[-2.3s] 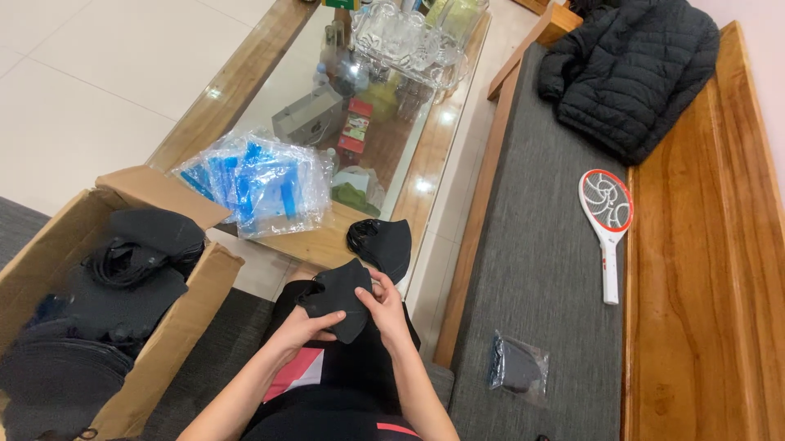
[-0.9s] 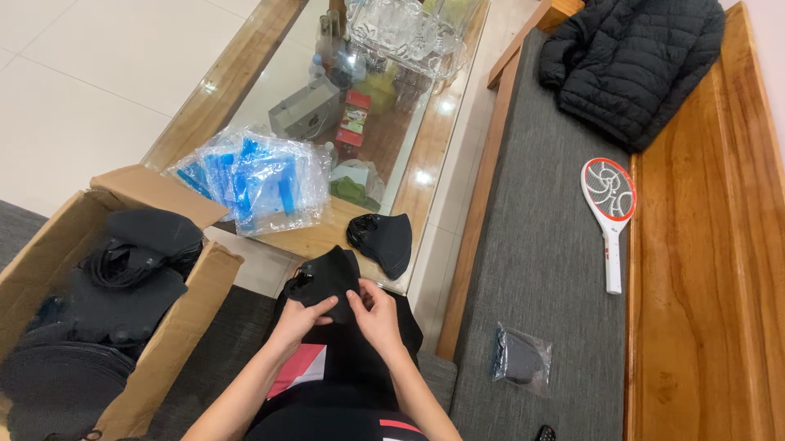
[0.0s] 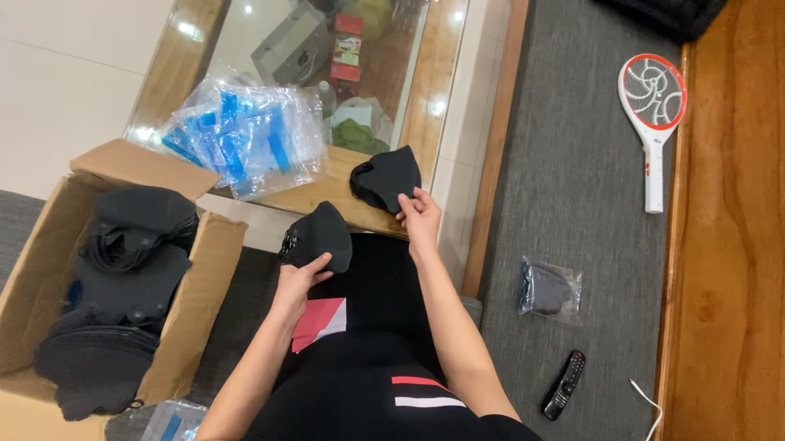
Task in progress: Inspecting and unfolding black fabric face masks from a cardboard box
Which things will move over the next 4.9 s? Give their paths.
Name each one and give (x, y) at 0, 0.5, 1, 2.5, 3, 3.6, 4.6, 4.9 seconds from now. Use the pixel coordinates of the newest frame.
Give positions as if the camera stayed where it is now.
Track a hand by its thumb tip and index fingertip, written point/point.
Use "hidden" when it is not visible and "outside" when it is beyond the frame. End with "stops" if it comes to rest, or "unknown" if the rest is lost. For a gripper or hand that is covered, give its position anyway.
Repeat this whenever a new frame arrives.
bunch of black face masks: (319, 239) (320, 240) (320, 244) (352, 262) (341, 242) (341, 254) stops
black face mask: (390, 175) (391, 183) (383, 182) (393, 198) (393, 198) hidden hidden hidden
black face mask: hidden hidden hidden (358, 255) (339, 248) (393, 186) (386, 189) (389, 201)
left hand: (333, 257)/(321, 245) (335, 254)/(321, 245) (332, 258)/(327, 251) (367, 270)/(358, 256) (358, 254)/(347, 237) (356, 264)/(345, 253) stops
right hand: (402, 196)/(408, 189) (407, 198)/(430, 186) (384, 184)/(394, 165) (377, 254)/(381, 246) (370, 255)/(368, 249) (412, 205)/(414, 204) (388, 195)/(400, 173) (391, 209)/(401, 183)

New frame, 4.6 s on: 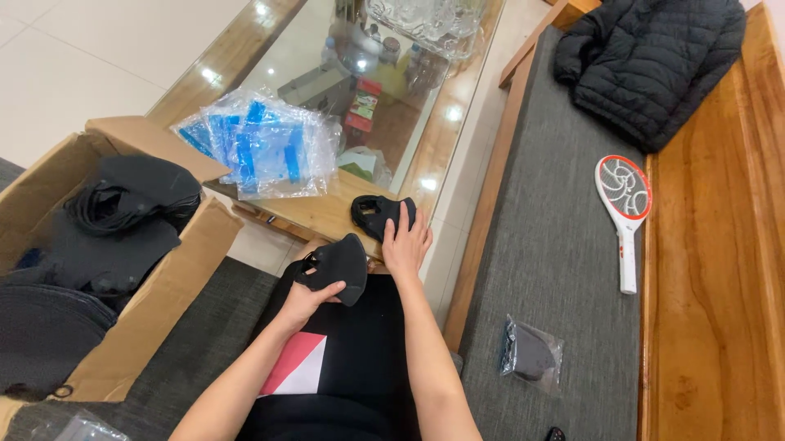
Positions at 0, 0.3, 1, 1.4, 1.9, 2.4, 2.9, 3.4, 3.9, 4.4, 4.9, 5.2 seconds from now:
black face mask: hidden hidden hidden (341, 268) (332, 258) (333, 267) (393, 216) stops
right hand: (389, 221)/(403, 203) (392, 230)/(406, 208) (362, 263)/(373, 237) (360, 260)/(362, 252) (355, 272)/(356, 264) (361, 266)/(359, 259) (405, 239)/(411, 233) (404, 240)/(418, 230) (406, 241)/(414, 235) (362, 270)/(369, 252) (359, 255)/(362, 235) (359, 256)/(359, 254)

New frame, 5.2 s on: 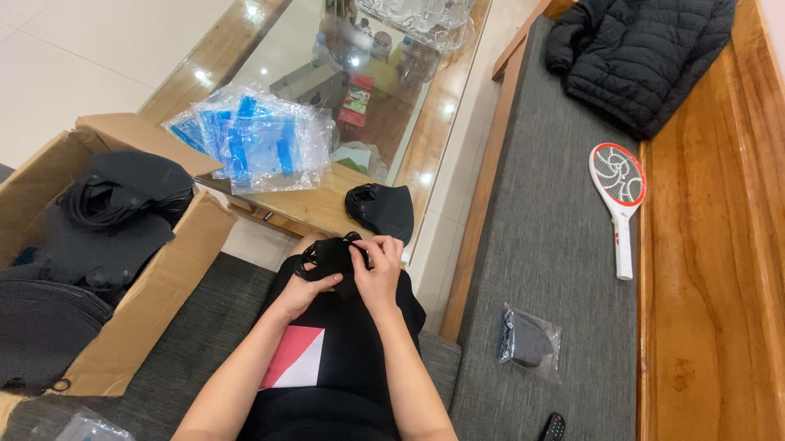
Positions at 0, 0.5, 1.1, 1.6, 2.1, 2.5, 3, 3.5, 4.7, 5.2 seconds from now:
black face mask: (335, 257) (328, 247) (329, 255) (385, 204) (372, 185) (387, 208) stops
right hand: (354, 246)/(354, 245) (351, 256)/(354, 251) (355, 257)/(351, 250) (395, 224)/(405, 219) (383, 210)/(394, 198) (401, 225)/(411, 217) (402, 230)/(416, 219) (395, 230)/(405, 219) (352, 246)/(351, 232) (349, 248)/(350, 237)

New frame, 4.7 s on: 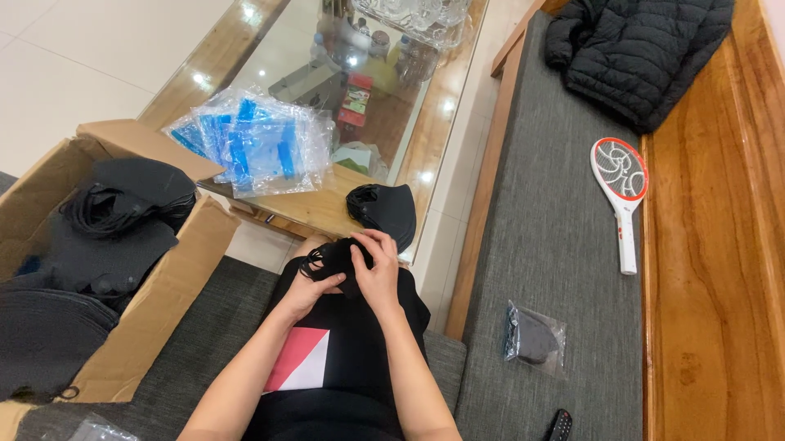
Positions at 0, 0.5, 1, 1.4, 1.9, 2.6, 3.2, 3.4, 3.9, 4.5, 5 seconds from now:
bunch of black face masks: (334, 262) (331, 260) (329, 245) (332, 245) (334, 250) (334, 251) (335, 253) (336, 251) (339, 255) (333, 258) (333, 249)
black face mask: hidden (337, 255) (326, 245) (332, 247) (386, 206) (390, 210) stops
left hand: (345, 277)/(342, 259) (345, 271)/(340, 251) (340, 263)/(334, 245) (342, 267)/(336, 252) (344, 267)/(335, 250) (344, 268)/(336, 250) (345, 268)/(337, 248) (346, 269)/(338, 248) (347, 273)/(341, 252) (345, 274)/(341, 255) (341, 268)/(335, 252)
right hand: (354, 246)/(352, 232) (351, 248)/(352, 237) (349, 259)/(349, 251) (358, 250)/(358, 243) (398, 223)/(407, 216) (401, 229)/(415, 218) (388, 235)/(391, 230) (354, 256)/(366, 242) (363, 259)/(374, 236) (359, 247)/(360, 243) (355, 257)/(355, 252)

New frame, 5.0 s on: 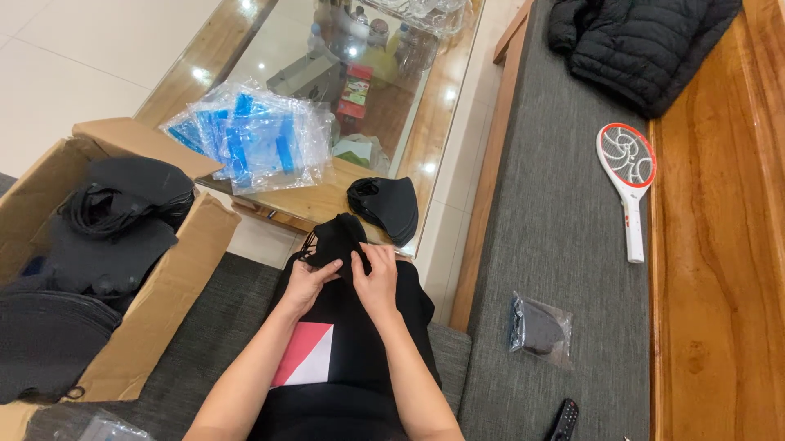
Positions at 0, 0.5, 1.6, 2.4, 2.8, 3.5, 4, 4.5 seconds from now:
black face mask: (332, 241) (326, 244) (378, 182) (392, 202) stops
right hand: (355, 251)/(356, 245) (354, 252)/(350, 242) (391, 203)/(395, 202) (401, 220)/(420, 209) (398, 222)/(413, 212) (359, 253)/(365, 236) (358, 245)/(357, 234) (348, 258)/(348, 248)

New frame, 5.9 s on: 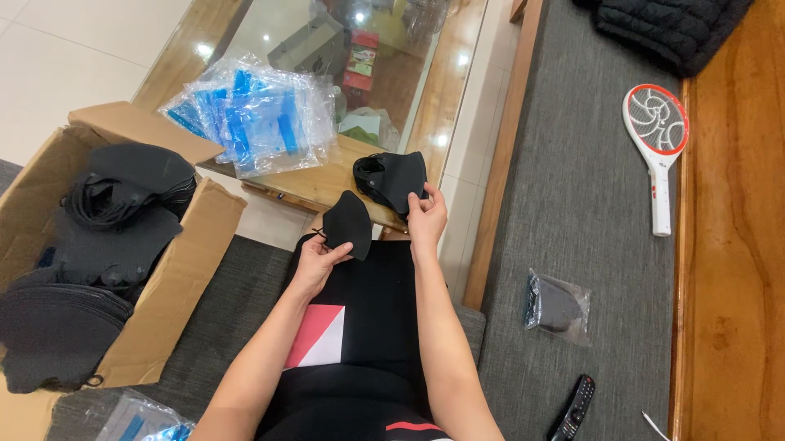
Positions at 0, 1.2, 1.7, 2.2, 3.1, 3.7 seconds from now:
bunch of black face masks: (347, 225) (346, 223) (347, 222) (344, 218) (399, 180) hidden
left hand: (353, 245)/(345, 228) (353, 242)/(347, 229) (352, 243)/(348, 234) (353, 242)/(348, 233) (350, 244)/(347, 227) (359, 225)/(355, 211)
right hand: (412, 197)/(422, 187) (415, 196)/(419, 189) (404, 207)/(412, 195) (363, 237)/(367, 228) (419, 195)/(426, 189) (398, 198)/(429, 184)

